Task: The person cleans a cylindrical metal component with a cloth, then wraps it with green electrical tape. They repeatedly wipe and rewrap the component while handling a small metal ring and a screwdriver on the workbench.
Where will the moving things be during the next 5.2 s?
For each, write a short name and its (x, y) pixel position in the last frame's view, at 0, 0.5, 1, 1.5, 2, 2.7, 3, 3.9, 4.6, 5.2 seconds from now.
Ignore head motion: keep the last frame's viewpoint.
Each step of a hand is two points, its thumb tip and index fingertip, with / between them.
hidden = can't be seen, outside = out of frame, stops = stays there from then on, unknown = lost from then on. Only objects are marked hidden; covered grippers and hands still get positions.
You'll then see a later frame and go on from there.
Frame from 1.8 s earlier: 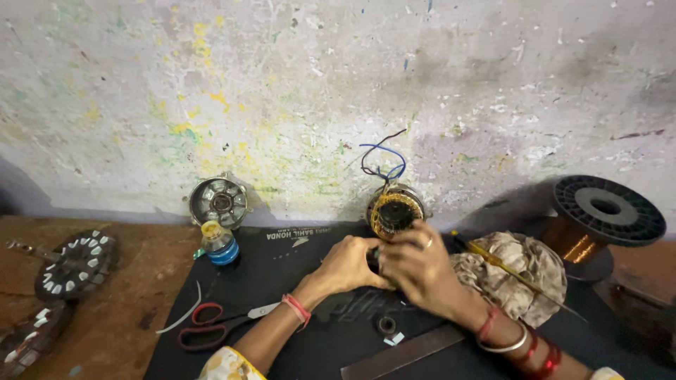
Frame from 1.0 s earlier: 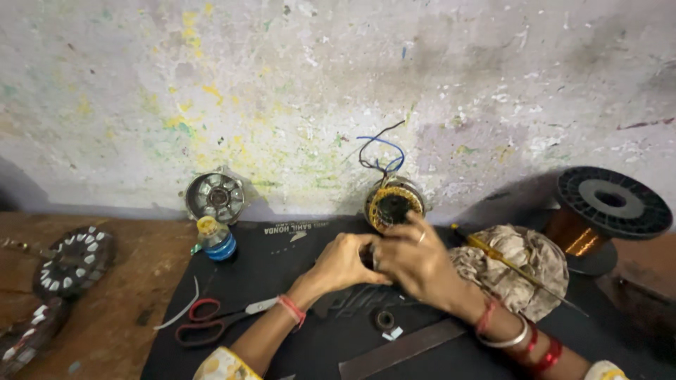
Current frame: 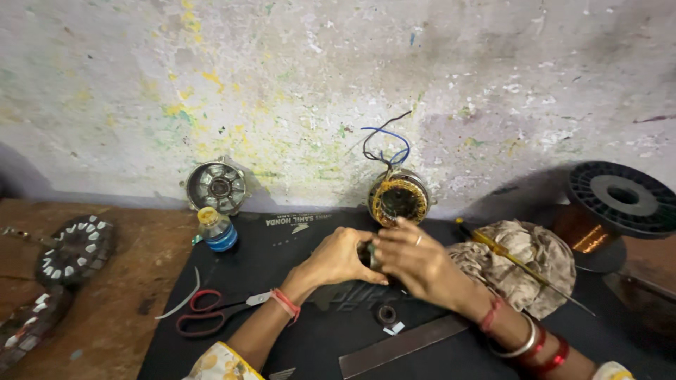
cylindrical metal rotor with shaft: (367, 254) (376, 258) (370, 248) (371, 256) (370, 257) (379, 255) (387, 261) (388, 260) (374, 252) (394, 259)
green strip: (375, 259) (394, 261) (379, 289) stops
stained beige cloth: (520, 266) (520, 266) (520, 266) (520, 266) (520, 266) (495, 283) (482, 265) (480, 263) (475, 255) (481, 264)
yellow-handled screwdriver: (509, 259) (509, 259) (509, 259) (494, 249) (497, 234) (474, 335) stops
left hand: (384, 284)/(377, 248) (380, 283)/(377, 237) (377, 270)/(368, 237) (376, 286)/(366, 242) (377, 284)/(365, 241) (387, 280)/(372, 240) (393, 288)/(383, 242) (390, 285)/(380, 242) (383, 276)/(389, 256) (386, 285)/(391, 238)
right hand: (386, 271)/(377, 253) (400, 249)/(391, 235) (422, 242)/(413, 236) (464, 234)/(480, 226) (480, 227)/(484, 217) (460, 269)/(457, 234) (456, 240)/(450, 230) (398, 246)/(404, 242) (402, 269)/(402, 253) (410, 257)/(415, 252)

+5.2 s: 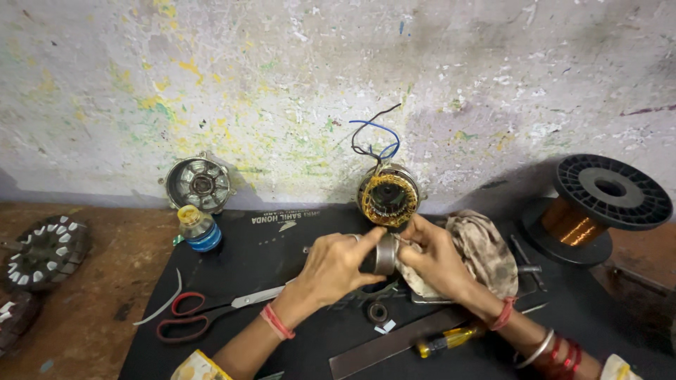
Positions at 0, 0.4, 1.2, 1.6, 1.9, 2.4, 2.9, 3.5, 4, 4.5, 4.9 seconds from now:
cylindrical metal rotor with shaft: (384, 254) (380, 251) (373, 248) (375, 249) (385, 251) (374, 256) (381, 256) (377, 252) (376, 257) (376, 248) (372, 244)
stained beige cloth: (473, 256) (459, 253) (473, 249) (471, 250) (471, 256) (467, 247) (467, 255) (469, 252) (467, 252) (460, 255) (459, 253)
left hand: (377, 281)/(381, 232) (386, 276)/(378, 225) (386, 275)/(388, 243) (389, 276)/(387, 237) (383, 273)/(384, 222) (393, 293)/(383, 246) (372, 274)/(385, 227) (391, 277)/(380, 232) (389, 280)/(378, 233) (384, 269)/(378, 222) (390, 277)/(385, 230)
right hand: (401, 251)/(406, 246) (428, 233)/(421, 238) (402, 259)/(398, 240) (400, 261)/(395, 246) (397, 250)/(403, 239) (410, 281)/(392, 258) (398, 253)/(400, 246) (393, 250)/(391, 238) (397, 257)/(392, 247) (406, 242)/(399, 250) (413, 232)/(407, 215)

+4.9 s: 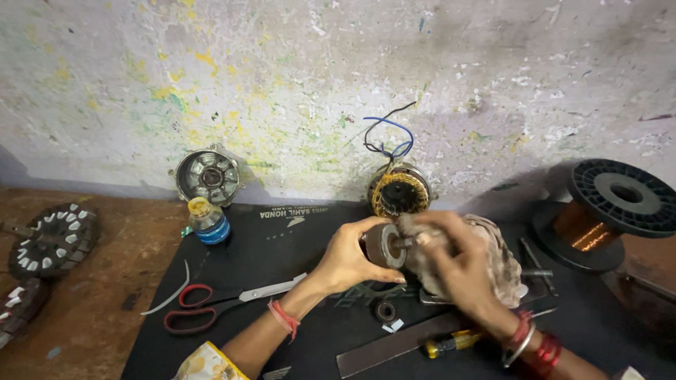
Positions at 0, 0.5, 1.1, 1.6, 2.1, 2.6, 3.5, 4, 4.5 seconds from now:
cylindrical metal rotor with shaft: (384, 246) (364, 227) (386, 258) (381, 258) (386, 264) (384, 246) (376, 239) (377, 242) (389, 259)
stained beige cloth: (473, 259) (457, 256) (467, 264) (471, 261) (473, 259) (446, 255) (480, 228) (513, 242) (486, 263)
left hand: (402, 280)/(397, 232) (389, 253)/(374, 214) (401, 287)/(388, 238) (389, 288)/(388, 242) (387, 281)/(390, 241) (389, 266)/(389, 218) (389, 277)/(391, 223) (377, 282)/(394, 231) (390, 294)/(407, 246)
right hand: (427, 236)/(421, 219) (438, 235)/(421, 225) (412, 248)/(412, 240) (404, 280)/(400, 259) (409, 282)/(409, 264) (454, 214)/(438, 221) (478, 223)/(487, 212) (541, 178)/(527, 182) (404, 231)/(405, 225)

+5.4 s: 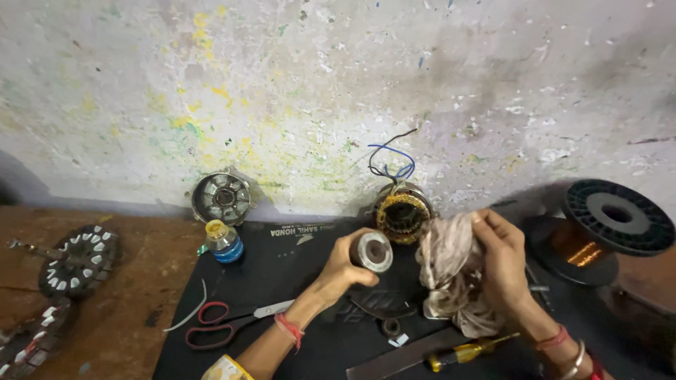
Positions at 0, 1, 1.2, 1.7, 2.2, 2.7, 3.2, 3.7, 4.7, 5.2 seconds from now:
cylindrical metal rotor with shaft: (372, 252) (371, 272) (368, 266) (369, 270) (360, 268) (356, 260) (353, 269) (374, 272) (353, 261) (354, 264)
green strip: (382, 310) (382, 310) (382, 310) (382, 310) (382, 310) (382, 310) (382, 310) (382, 310) (382, 310) (367, 321)
stained beige cloth: (456, 269) (458, 276) (460, 272) (461, 272) (448, 270) (449, 271) (485, 270) (471, 268) stops
left hand: (377, 280)/(386, 243) (351, 264)/(375, 224) (354, 258)/(369, 217) (343, 236)/(340, 222) (319, 225)/(328, 249) (377, 249)/(363, 243) (375, 243)/(359, 250) (390, 299)/(371, 256) (359, 287)/(360, 249) (361, 294)/(363, 251)
right hand: (473, 219)/(463, 226) (398, 291)/(393, 268) (400, 291)/(394, 276) (399, 297)/(396, 285) (422, 244)/(418, 231) (424, 247)/(418, 242) (452, 227)/(459, 214) (398, 267)/(394, 257) (405, 273)/(404, 265) (381, 322)/(379, 314)

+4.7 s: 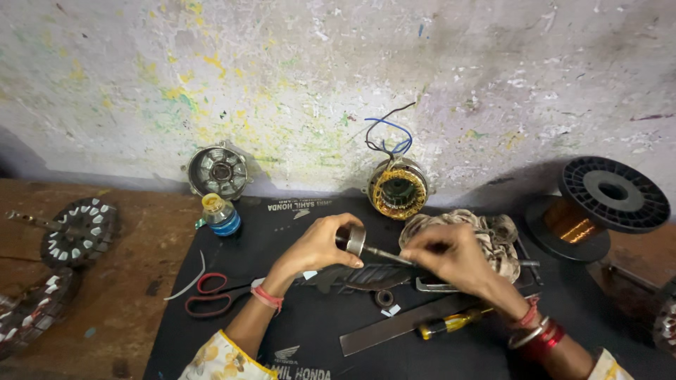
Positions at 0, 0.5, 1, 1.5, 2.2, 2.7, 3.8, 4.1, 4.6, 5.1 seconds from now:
cylindrical metal rotor with shaft: (354, 241) (354, 244) (354, 246) (355, 251) (358, 246) (358, 246) (356, 250) (353, 249) (354, 250) (357, 255)
green strip: (378, 284) (366, 302) (361, 292) (389, 257) (373, 275) (387, 291) (394, 296) (417, 255) (381, 265) (374, 264)
left hand: (359, 267)/(361, 229) (361, 273)/(364, 231) (356, 274)/(365, 227) (359, 280)/(361, 241) (364, 267)/(364, 238) (373, 241)/(365, 233) (354, 222)/(364, 236) (342, 214)/(368, 238) (347, 219)/(360, 231) (338, 216)/(355, 232)
right hand: (405, 254)/(404, 246) (380, 301)/(379, 293) (374, 296)/(375, 287) (392, 252)/(383, 240) (377, 268)/(372, 247) (380, 255)/(385, 236) (389, 248)/(387, 235) (433, 221)/(421, 212) (380, 259)/(377, 235) (391, 240)/(391, 228)

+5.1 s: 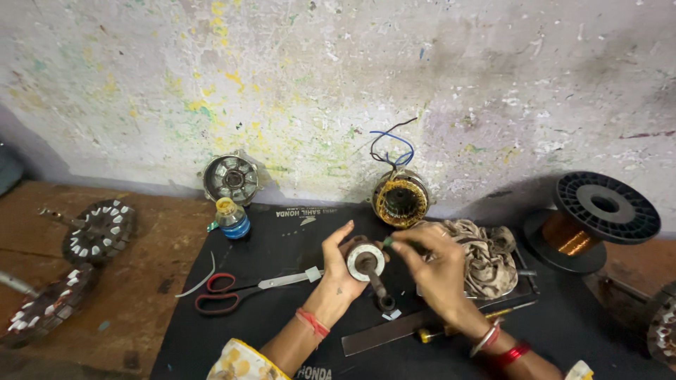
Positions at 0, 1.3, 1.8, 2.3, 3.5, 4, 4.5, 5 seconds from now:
cylindrical metal rotor with shaft: (364, 261) (365, 268) (368, 262) (370, 256) (369, 260) (365, 260) (369, 263) (380, 257)
green strip: (389, 243) (371, 268) (373, 264) (378, 256) (377, 261) (375, 260) (374, 264) (386, 247)
left hand: (347, 223)/(363, 239) (367, 239)/(370, 244) (370, 235)/(371, 241) (369, 231)/(373, 234) (368, 234)/(373, 237) (364, 235)/(367, 237) (360, 228)/(373, 235) (381, 230)/(361, 221)
right hand: (397, 245)/(398, 233) (377, 265)/(371, 254) (377, 267)/(373, 253) (388, 255)/(383, 246) (384, 260)/(381, 251) (383, 256)/(385, 250) (377, 260)/(374, 231) (389, 247)/(381, 236)

